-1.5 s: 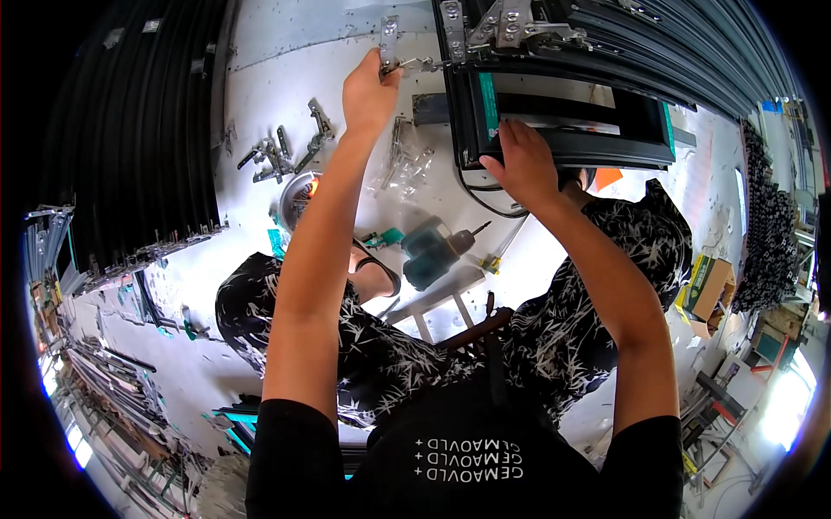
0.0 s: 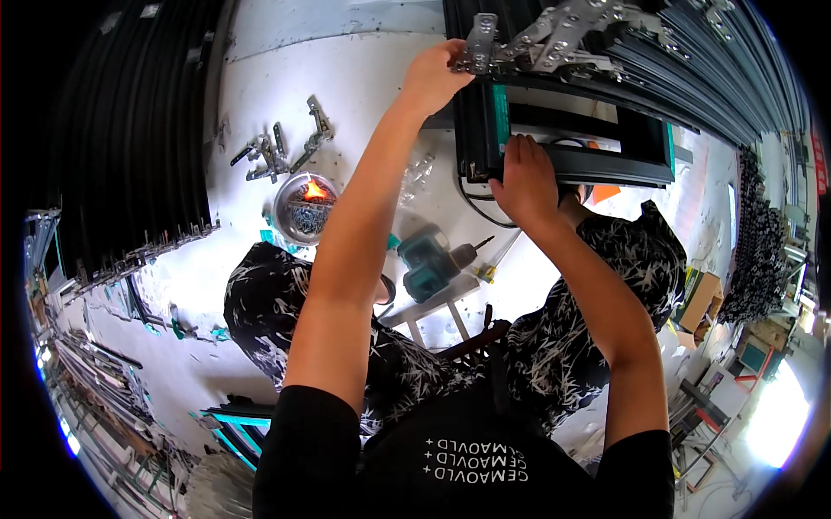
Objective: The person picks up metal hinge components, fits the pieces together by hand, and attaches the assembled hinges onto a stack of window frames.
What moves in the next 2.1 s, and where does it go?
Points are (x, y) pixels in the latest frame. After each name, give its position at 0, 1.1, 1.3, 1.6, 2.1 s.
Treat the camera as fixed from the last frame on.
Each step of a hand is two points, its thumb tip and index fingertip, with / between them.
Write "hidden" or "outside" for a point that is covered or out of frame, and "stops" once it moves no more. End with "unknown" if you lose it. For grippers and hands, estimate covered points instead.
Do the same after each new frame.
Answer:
assembled metal hinge: (479, 49) (455, 59) stops
metal hinge component: (398, 144) (398, 144) (400, 144) (386, 131) (454, 245)
left hand: (471, 72)/(467, 54) (403, 160)/(393, 162) (411, 164)/(399, 166) (394, 147)/(385, 151) (415, 228)/(418, 223)
right hand: (496, 176)/(512, 140) (507, 198)/(519, 146) (502, 209)/(512, 156) (483, 217)/(485, 184) (462, 198)/(456, 168)

